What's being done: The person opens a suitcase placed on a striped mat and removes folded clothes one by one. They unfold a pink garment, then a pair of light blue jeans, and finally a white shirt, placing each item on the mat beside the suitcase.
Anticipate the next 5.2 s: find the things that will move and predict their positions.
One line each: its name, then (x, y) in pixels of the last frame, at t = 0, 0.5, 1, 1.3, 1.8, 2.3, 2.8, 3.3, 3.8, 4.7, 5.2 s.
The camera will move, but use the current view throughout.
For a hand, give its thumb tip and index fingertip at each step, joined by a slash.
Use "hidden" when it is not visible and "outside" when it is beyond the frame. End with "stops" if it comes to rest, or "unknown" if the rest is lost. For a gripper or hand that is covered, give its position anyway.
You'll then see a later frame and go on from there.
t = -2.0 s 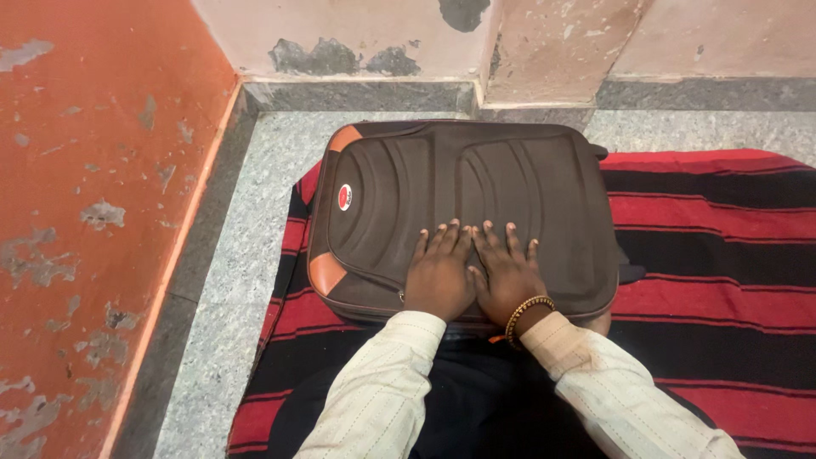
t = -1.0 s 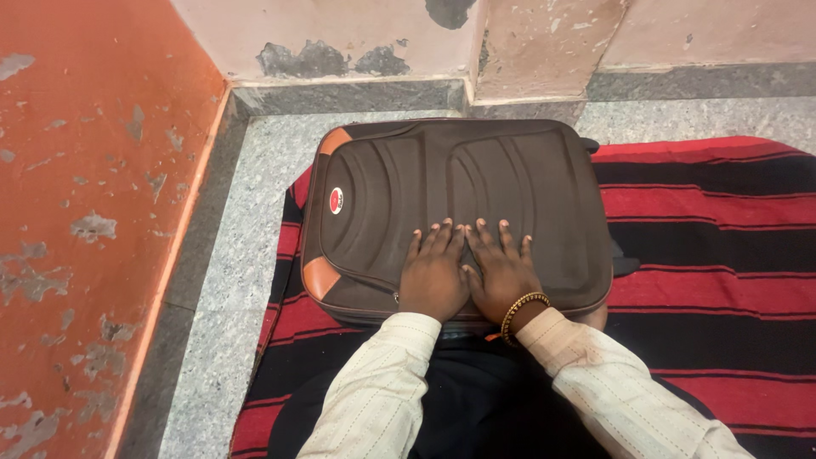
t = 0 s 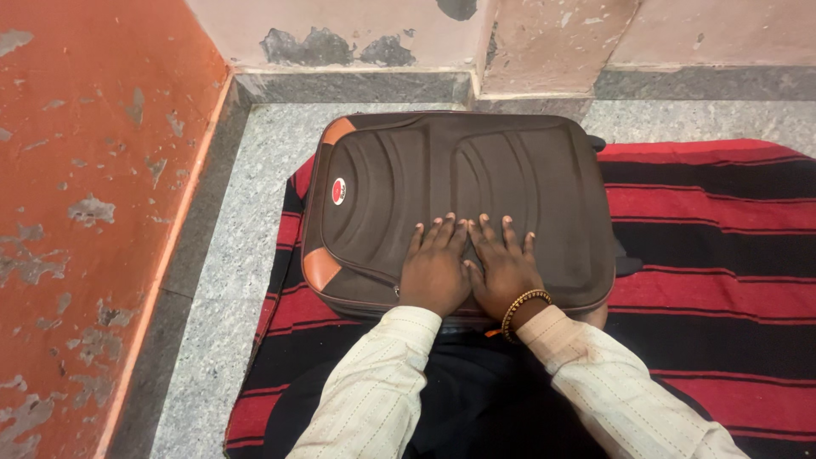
left hand: (464, 260)/(462, 221) (461, 262)/(460, 221) (454, 209)/(434, 176) (442, 151)/(423, 118) (372, 105)/(368, 109) (350, 109)/(351, 105) (349, 123)/(354, 99) (352, 142)/(349, 130) (345, 133)/(344, 134) (335, 111)/(335, 117) (326, 131)/(324, 134)
right hand: (469, 265)/(472, 222) (466, 267)/(469, 224) (450, 276)/(466, 219) (445, 277)/(465, 222) (449, 275)/(474, 220) (448, 275)/(473, 219) (450, 279)/(472, 221) (448, 282)/(472, 225) (449, 279)/(475, 223) stops

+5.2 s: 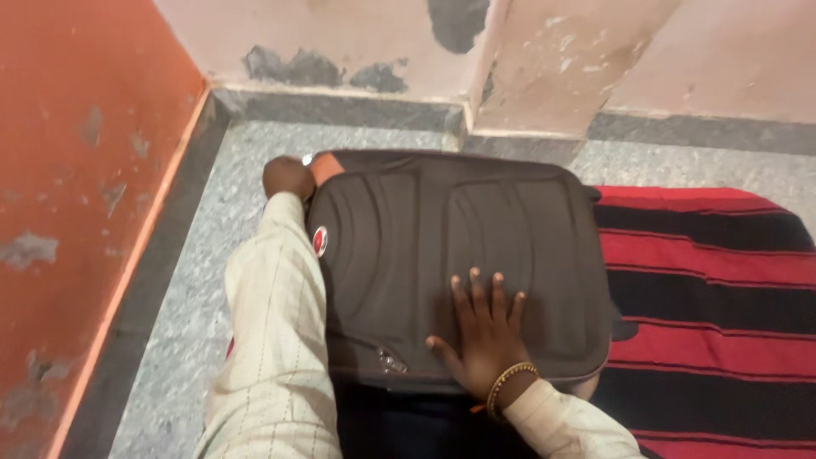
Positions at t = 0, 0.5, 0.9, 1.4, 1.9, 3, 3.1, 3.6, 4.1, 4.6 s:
brown suitcase: (446, 265) (452, 263) (451, 270) (450, 267) (453, 271) (448, 283) (444, 285) (453, 284) (449, 288) (446, 275)
left hand: (308, 162)/(306, 164) (296, 171)/(300, 172) (289, 188)/(291, 189) (296, 187)/(293, 188) (292, 198)/(285, 197) (280, 351)/(272, 342) (281, 352)/(271, 332) (282, 342)/(278, 323) (288, 342)/(281, 328) (306, 348)/(283, 331)
right hand: (431, 339)/(460, 280) (433, 338)/(461, 277) (433, 342)/(460, 278) (431, 337)/(461, 278) (430, 340)/(457, 277) (431, 337)/(452, 275) (435, 341)/(447, 280) (454, 387)/(463, 318) (536, 387)/(610, 311) (455, 356)/(484, 308)

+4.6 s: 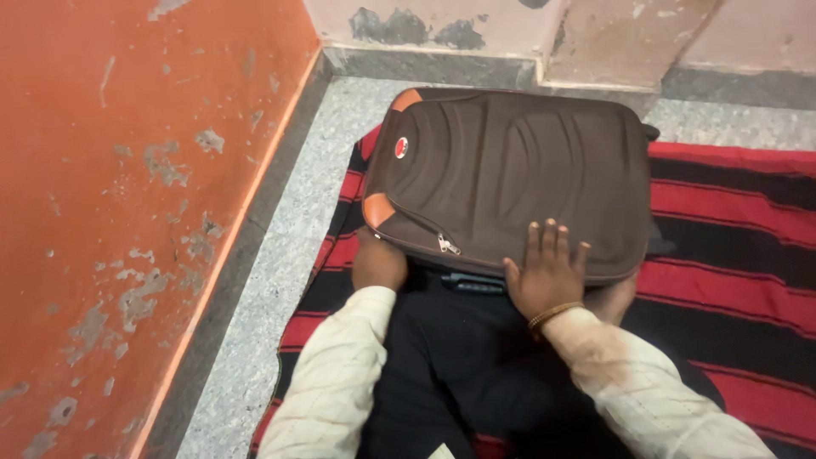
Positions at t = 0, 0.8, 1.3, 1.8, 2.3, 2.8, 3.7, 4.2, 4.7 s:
left hand: (387, 242)/(369, 230) (389, 244)/(381, 233) (384, 247)/(374, 242) (385, 258)/(375, 256) (405, 272)/(394, 273) (467, 291)/(462, 288) (481, 302)/(474, 308) (471, 300)/(461, 281) (476, 303)/(465, 282)
right hand: (508, 261)/(538, 224) (505, 272)/(532, 238) (504, 276)/(530, 245) (504, 280)/(531, 246) (504, 278)/(530, 246) (504, 280)/(530, 247) (483, 286)/(468, 298) (478, 291)/(480, 304) (483, 296)/(487, 303)

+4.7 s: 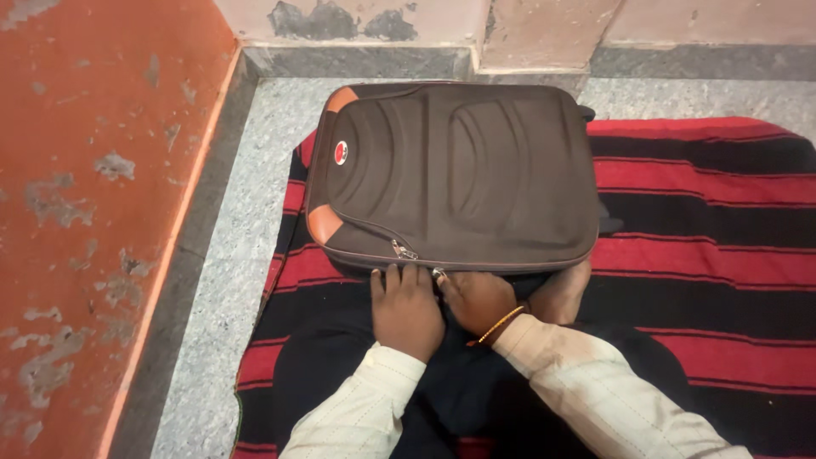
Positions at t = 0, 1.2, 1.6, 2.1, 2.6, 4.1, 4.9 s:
left hand: (435, 292)/(421, 272) (463, 311)/(429, 260) (454, 261)/(460, 254) (532, 245)/(541, 224) (532, 246)/(547, 242) (519, 308)/(506, 270) (527, 301)/(515, 266)
right hand: (442, 282)/(447, 287) (580, 273)/(575, 285) (574, 270)/(579, 276) (572, 273)/(575, 276) (575, 277)/(579, 284) (606, 258)/(601, 247) (615, 214)/(619, 208)

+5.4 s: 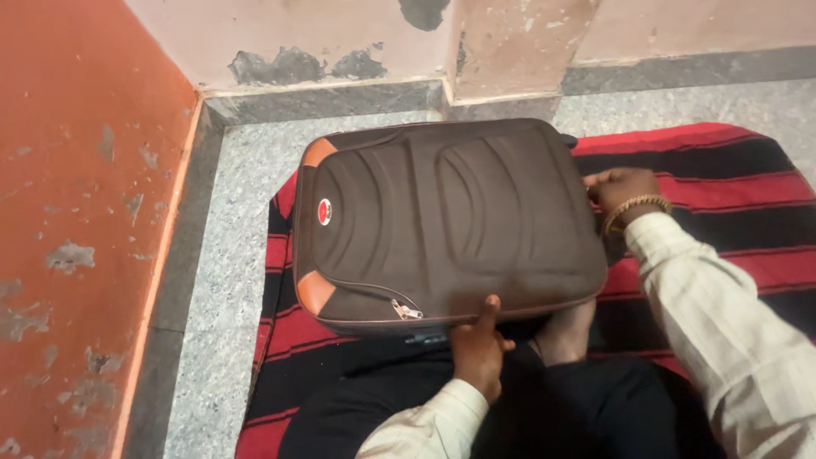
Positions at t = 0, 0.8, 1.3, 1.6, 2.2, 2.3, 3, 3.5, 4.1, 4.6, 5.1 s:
pink garment: hidden hidden hidden hidden (479, 168) (479, 168) (489, 180) (455, 284) (469, 296) (530, 314) (507, 315)
left hand: (495, 296)/(499, 322) (505, 296)/(502, 290) (504, 294)/(503, 294) (510, 314)/(506, 326) (497, 316)/(480, 288) (497, 316)/(481, 290) (488, 308)/(475, 292) (432, 274)/(439, 267) (434, 288)/(438, 274) (446, 298)/(434, 281) (551, 359)/(507, 303)
right hand: (590, 185)/(588, 184) (527, 95)/(524, 91) (464, 143)/(470, 117) (525, 316)/(531, 258) (554, 110)/(586, 88) (520, 213)/(534, 188) (525, 205)/(528, 195) (447, 366)/(452, 341) (515, 298)/(548, 252) (605, 319)/(598, 285) (545, 342)/(532, 301)

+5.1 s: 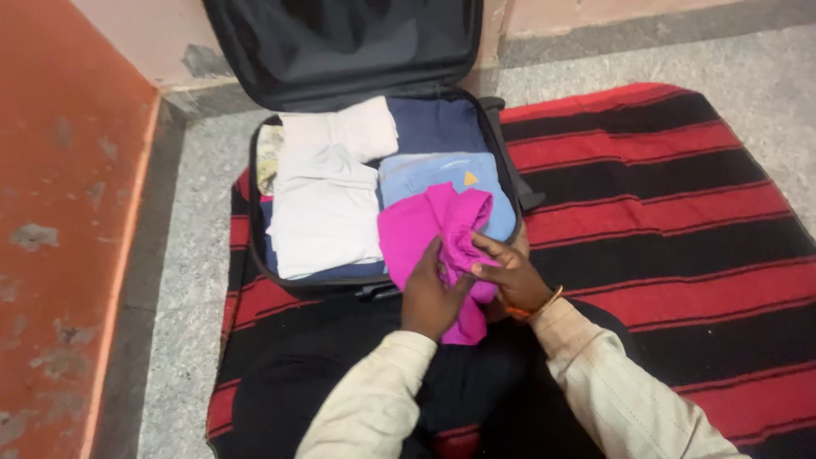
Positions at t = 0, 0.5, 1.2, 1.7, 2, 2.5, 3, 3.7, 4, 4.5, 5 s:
pink garment: (439, 245) (441, 257) (409, 239) (411, 240) (411, 238) (407, 247) (410, 248) (404, 250) (398, 252) (404, 262) (416, 317)
left hand: (475, 275)/(437, 234) (345, 270)/(355, 262) (385, 299)/(398, 251) (272, 264)/(270, 240) (266, 314)/(231, 288) (338, 320)/(301, 282) (331, 323)/(317, 309) (194, 350)/(202, 329) (178, 351)/(197, 327) (161, 381)/(185, 346) (75, 400)/(118, 389)
right hand: (476, 267)/(466, 235) (535, 225)/(528, 199) (524, 218)/(516, 199) (549, 210)/(542, 187) (571, 212)/(565, 193) (564, 230)/(561, 226) (574, 220)/(563, 217) (587, 211)/(575, 213) (581, 208)/(579, 198) (599, 205)/(602, 205) (701, 224)/(686, 215)

